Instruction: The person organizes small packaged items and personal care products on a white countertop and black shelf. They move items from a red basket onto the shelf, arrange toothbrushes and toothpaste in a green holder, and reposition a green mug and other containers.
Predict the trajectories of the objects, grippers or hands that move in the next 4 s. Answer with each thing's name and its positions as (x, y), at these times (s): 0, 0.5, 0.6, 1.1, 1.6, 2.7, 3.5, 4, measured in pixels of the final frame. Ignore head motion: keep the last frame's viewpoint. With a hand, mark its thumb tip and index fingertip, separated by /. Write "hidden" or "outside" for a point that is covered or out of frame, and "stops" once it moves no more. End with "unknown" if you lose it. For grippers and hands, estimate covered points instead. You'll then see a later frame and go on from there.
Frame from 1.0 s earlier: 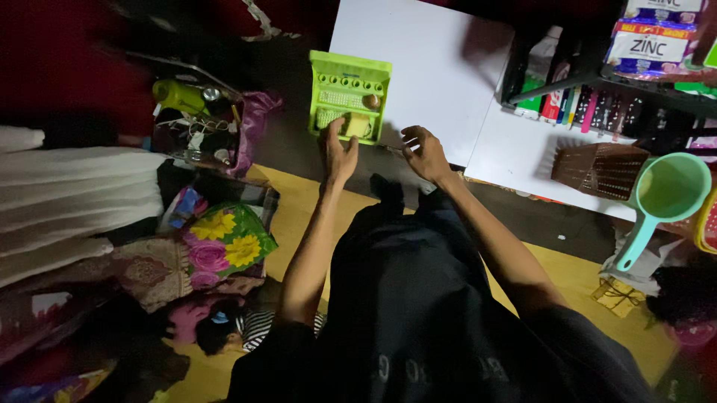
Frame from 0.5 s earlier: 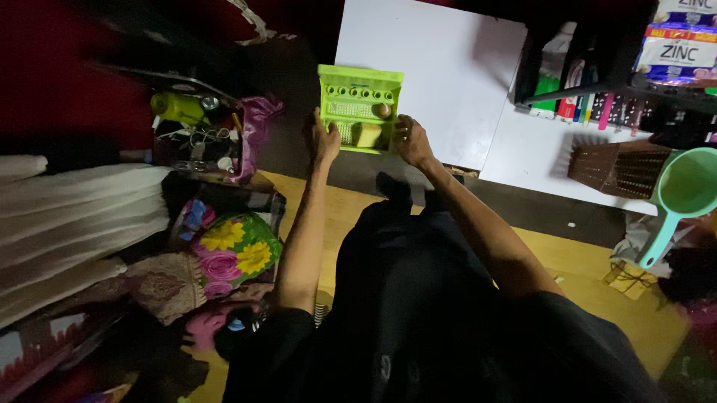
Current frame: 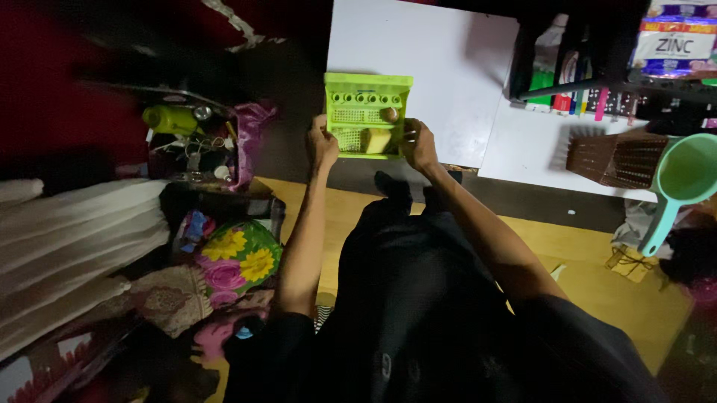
lime green toothbrush holder: (366, 115) (443, 126) (461, 131) (524, 146) (533, 144) (544, 144) (572, 153) (572, 153)
small brown plastic basket: (615, 159) (615, 159) (615, 159) (615, 159) (615, 159) (615, 159) (623, 149) (630, 155)
left hand: (329, 134)/(330, 118) (397, 135)/(397, 123) (411, 139)/(413, 126) (469, 151)/(472, 139) (483, 156)/(481, 143) (496, 157)/(496, 136) (606, 167)/(595, 141) (608, 171)/(607, 148)
right hand: (399, 137)/(401, 123) (477, 151)/(481, 133) (495, 155)/(498, 138) (554, 175)/(560, 155) (561, 179)/(571, 157) (551, 187)/(569, 162) (683, 185)/(695, 186) (681, 187)/(694, 184)

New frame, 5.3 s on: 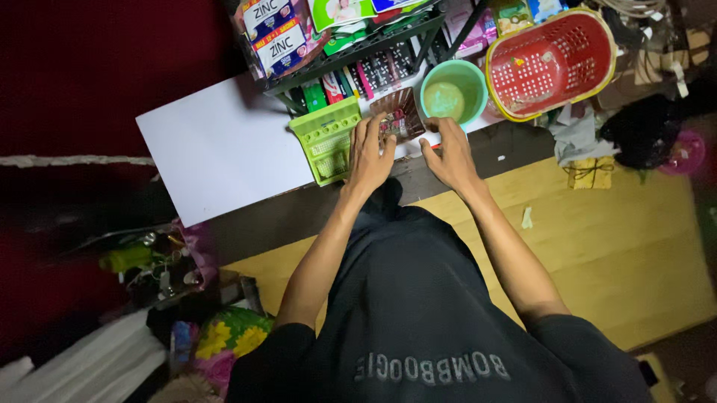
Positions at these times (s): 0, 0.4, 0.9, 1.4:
left hand: (392, 138)/(383, 113) (401, 141)/(396, 114) (442, 126)/(434, 98) (467, 111)/(451, 85)
right hand: (423, 141)/(429, 123) (434, 145)/(442, 126) (476, 130)/(481, 108) (500, 103)/(501, 79)

